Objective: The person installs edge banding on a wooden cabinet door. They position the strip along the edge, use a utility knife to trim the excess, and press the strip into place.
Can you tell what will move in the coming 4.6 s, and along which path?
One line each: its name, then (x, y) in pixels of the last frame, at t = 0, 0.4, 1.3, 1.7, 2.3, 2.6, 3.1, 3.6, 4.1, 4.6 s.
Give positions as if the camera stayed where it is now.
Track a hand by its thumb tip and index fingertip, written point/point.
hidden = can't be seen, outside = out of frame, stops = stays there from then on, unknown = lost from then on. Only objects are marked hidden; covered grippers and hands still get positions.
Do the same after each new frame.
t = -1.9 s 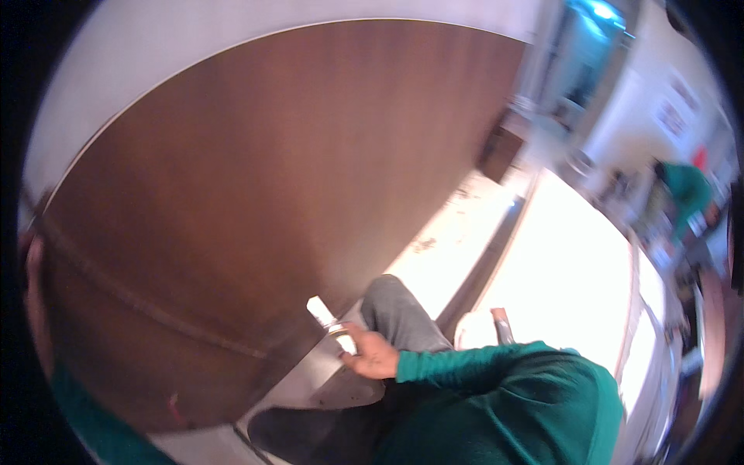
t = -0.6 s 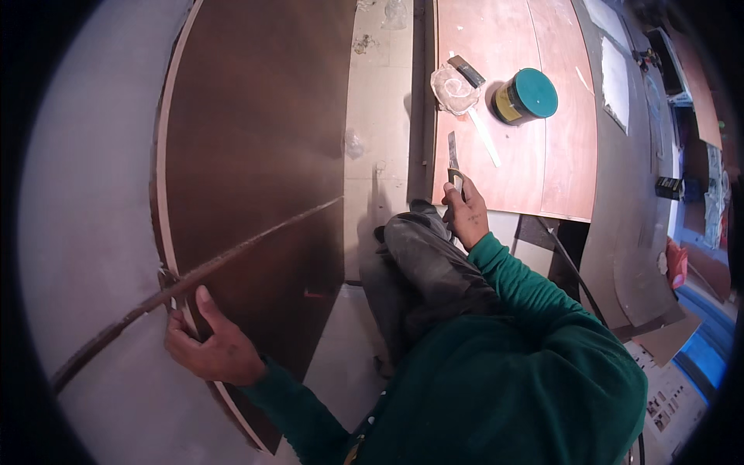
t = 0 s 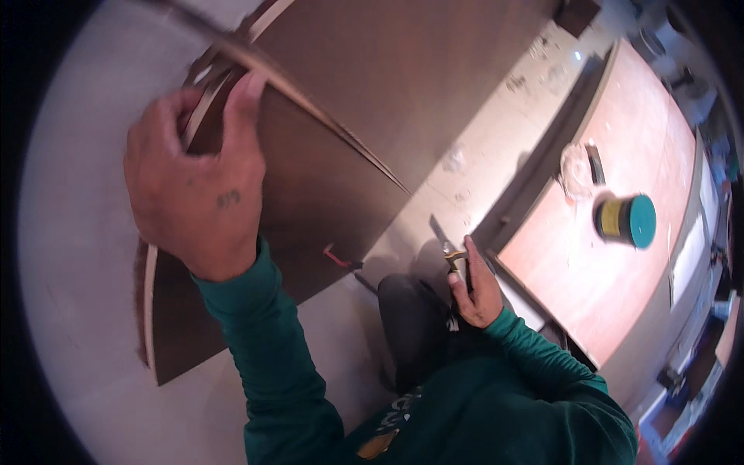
black and yellow utility knife: (455, 260) (413, 172) (278, 115) (283, 114) (279, 113) (287, 106) (292, 117) (318, 138) (339, 153) (356, 170)
left hand: (260, 79)/(194, 100) (220, 81)/(177, 98) (229, 68)/(190, 63) (251, 66)/(188, 62) (249, 73)/(173, 54) (227, 99)/(174, 106) (235, 116)/(152, 146) (281, 134)/(186, 150) (312, 150)/(228, 156) (343, 165)/(276, 157)
right hand: (456, 277)/(470, 239) (410, 196)/(431, 156) (300, 148)/(303, 96) (302, 147)/(306, 89) (294, 143)/(293, 81) (297, 139)/(298, 82) (307, 146)/(308, 94) (327, 162)/(331, 117) (345, 175)/(350, 135) (361, 187)/(365, 152)

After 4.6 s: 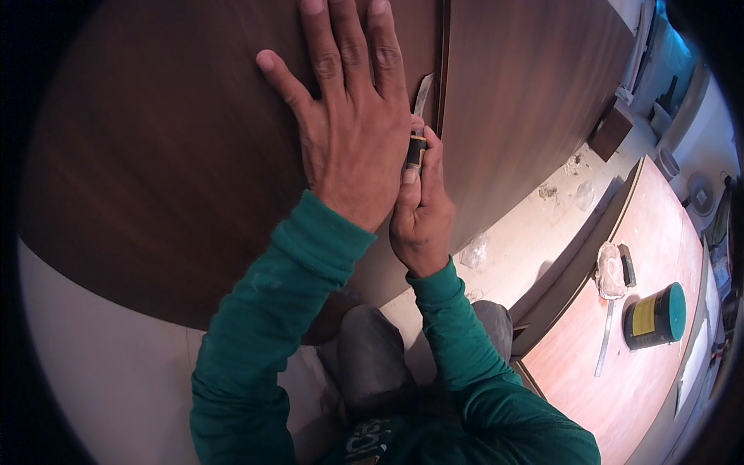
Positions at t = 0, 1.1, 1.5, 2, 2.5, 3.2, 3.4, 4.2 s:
black and yellow utility knife: (416, 146) (413, 215) (411, 228) (423, 139) outside outside outside (423, 6)
left hand: (413, 111)/(372, 2) (414, 175)/(432, 94) (411, 194)/(427, 109) (452, 191)/(441, 124) outside outside outside (439, 42)/(409, 18)
right hand: (413, 171)/(435, 129) (412, 232)/(421, 198) (411, 243)/(422, 212) (431, 256)/(447, 219) outside outside outside (389, 95)/(450, 33)

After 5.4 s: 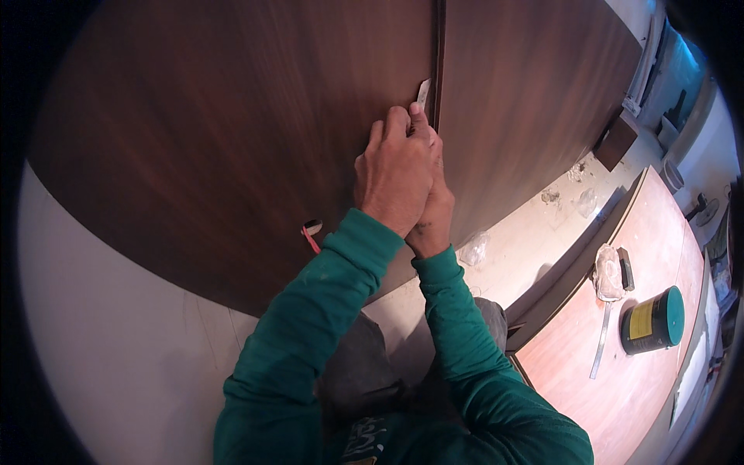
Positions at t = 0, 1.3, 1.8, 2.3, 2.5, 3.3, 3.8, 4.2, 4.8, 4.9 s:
black and yellow utility knife: (418, 114) (419, 187) (417, 210) (419, 224) (418, 229) (423, 306) (421, 293) (414, 299) (405, 306) (409, 304)
left hand: (432, 145)/(418, 112) (430, 218)/(415, 189) (422, 240)/(413, 213) (419, 258)/(414, 228) (417, 263)/(412, 234) (389, 300)/(387, 298) (406, 277)/(406, 269) (406, 265)/(409, 263) (402, 304)/(384, 301) (404, 304)/(390, 299)
right hand: (389, 180)/(436, 134) (394, 250)/(409, 223) (397, 263)/(410, 241) (406, 270)/(411, 257) (408, 271)/(411, 259) (414, 311)/(412, 314) (420, 293)/(419, 294) (447, 282)/(443, 283) (405, 305)/(398, 305) (402, 304)/(396, 308)

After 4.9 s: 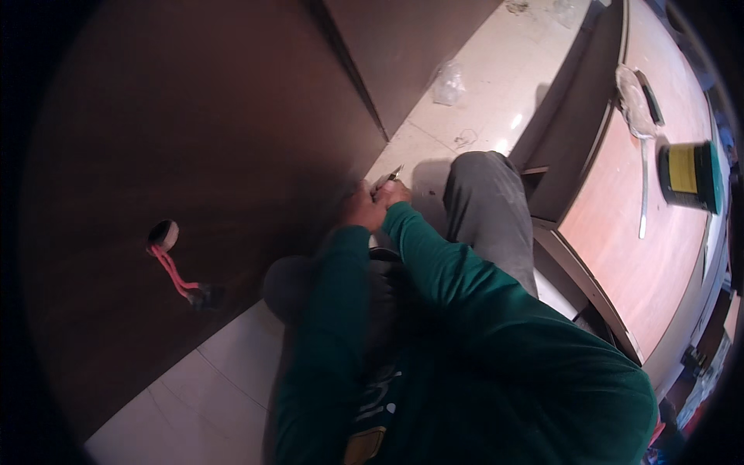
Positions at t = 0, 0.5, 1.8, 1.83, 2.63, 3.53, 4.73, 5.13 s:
black and yellow utility knife: (389, 179) (373, 160) (371, 158) (372, 158) (369, 155) (360, 149) (342, 148) (337, 143)
left hand: (383, 188)/(364, 186) (367, 170)/(360, 173) (368, 170)/(362, 171) (367, 170)/(362, 170) (363, 170)/(359, 165) (351, 164)/(348, 162) (339, 156)/(334, 150) (334, 154)/(329, 147)
right hand: (381, 181)/(377, 187) (361, 166)/(372, 172) (368, 163)/(375, 163) (368, 162)/(375, 163) (369, 159)/(371, 162) (359, 154)/(361, 157) (342, 148)/(349, 149) (340, 135)/(341, 142)

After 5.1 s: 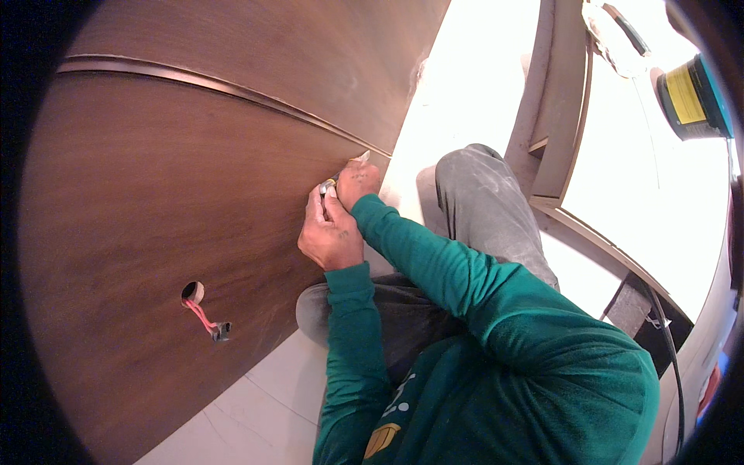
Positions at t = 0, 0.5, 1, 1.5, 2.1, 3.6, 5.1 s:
black and yellow utility knife: (338, 177) (321, 175) (305, 175) (292, 171) (263, 166) (226, 117) (281, 137)
left hand: (329, 192)/(325, 185) (310, 194)/(304, 188) (290, 195)/(279, 190) (271, 195)/(260, 187) (239, 196)/(224, 188) (223, 147)/(205, 143) (276, 150)/(265, 149)
right hand: (343, 166)/(347, 171) (326, 159)/(334, 169) (314, 150)/(315, 164) (297, 149)/(300, 161) (275, 142)/(279, 156) (253, 144)/(257, 134) (287, 174)/(287, 143)

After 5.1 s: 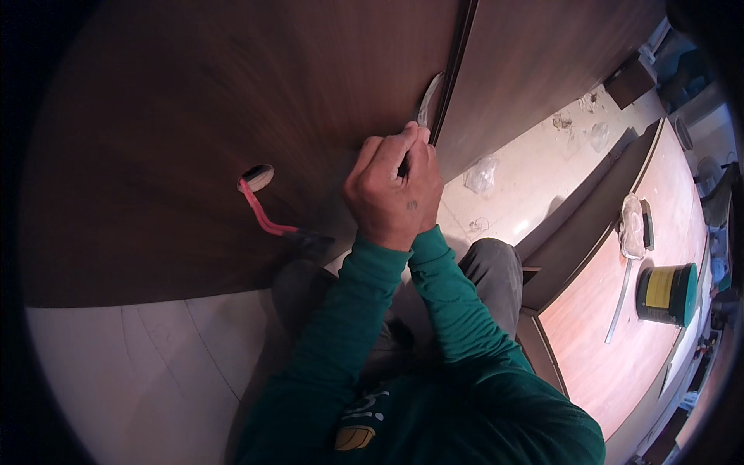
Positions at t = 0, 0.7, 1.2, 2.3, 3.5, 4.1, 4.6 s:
black and yellow utility knife: (418, 130) (415, 165) (412, 180) (408, 198) (412, 235) (403, 229) (397, 219)
left hand: (419, 137)/(412, 128) (414, 172)/(409, 165) (411, 187)/(406, 180) (409, 204)/(405, 202) (406, 236)/(392, 232) (401, 236)/(387, 238) (399, 222)/(392, 218)
right hand: (386, 157)/(406, 137) (387, 188)/(400, 171) (391, 196)/(402, 182) (385, 218)/(400, 200) (401, 241)/(397, 243) (396, 236)/(398, 239) (384, 219)/(389, 227)

